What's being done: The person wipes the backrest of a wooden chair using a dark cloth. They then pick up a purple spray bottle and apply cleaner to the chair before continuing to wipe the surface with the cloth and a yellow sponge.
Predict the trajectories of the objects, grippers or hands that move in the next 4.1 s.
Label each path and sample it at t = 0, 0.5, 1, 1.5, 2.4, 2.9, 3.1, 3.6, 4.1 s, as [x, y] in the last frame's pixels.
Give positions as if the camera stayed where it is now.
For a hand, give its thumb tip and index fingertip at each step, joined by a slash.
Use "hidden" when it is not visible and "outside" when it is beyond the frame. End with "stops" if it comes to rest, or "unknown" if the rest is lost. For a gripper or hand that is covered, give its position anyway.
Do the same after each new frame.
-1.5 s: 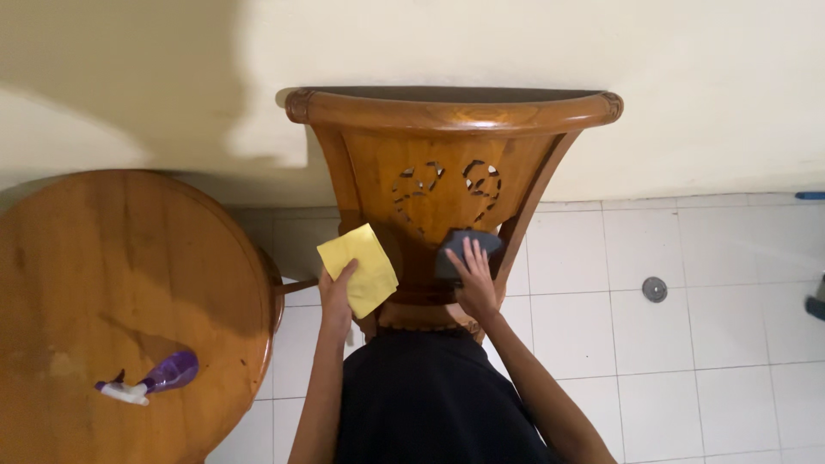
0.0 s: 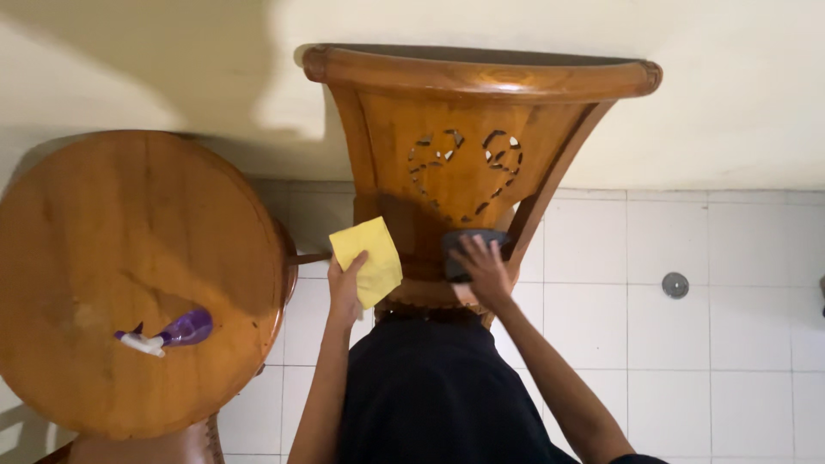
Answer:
yellow cloth: [367, 260] [368, 262] [355, 265] [341, 265] [381, 130] [389, 161] [387, 208] [348, 257] [363, 244]
dark gray cloth: [473, 254] [454, 256] [447, 254] [403, 129] [514, 239] [504, 240] [465, 179] [420, 217] [489, 153]
left hand: [363, 253]/[358, 242] [365, 255]/[360, 245] [353, 260]/[345, 247] [334, 262]/[328, 248] [412, 133]/[389, 104] [406, 184]/[408, 156] [400, 233]/[403, 208] [328, 254]/[339, 246] [342, 240]/[345, 235]
right hand: [477, 270]/[452, 243] [446, 287]/[432, 253] [451, 275]/[425, 248] [403, 155]/[376, 120] [526, 234]/[521, 226] [514, 232]/[510, 223] [476, 195]/[478, 162] [422, 236]/[398, 221] [472, 177]/[463, 132]

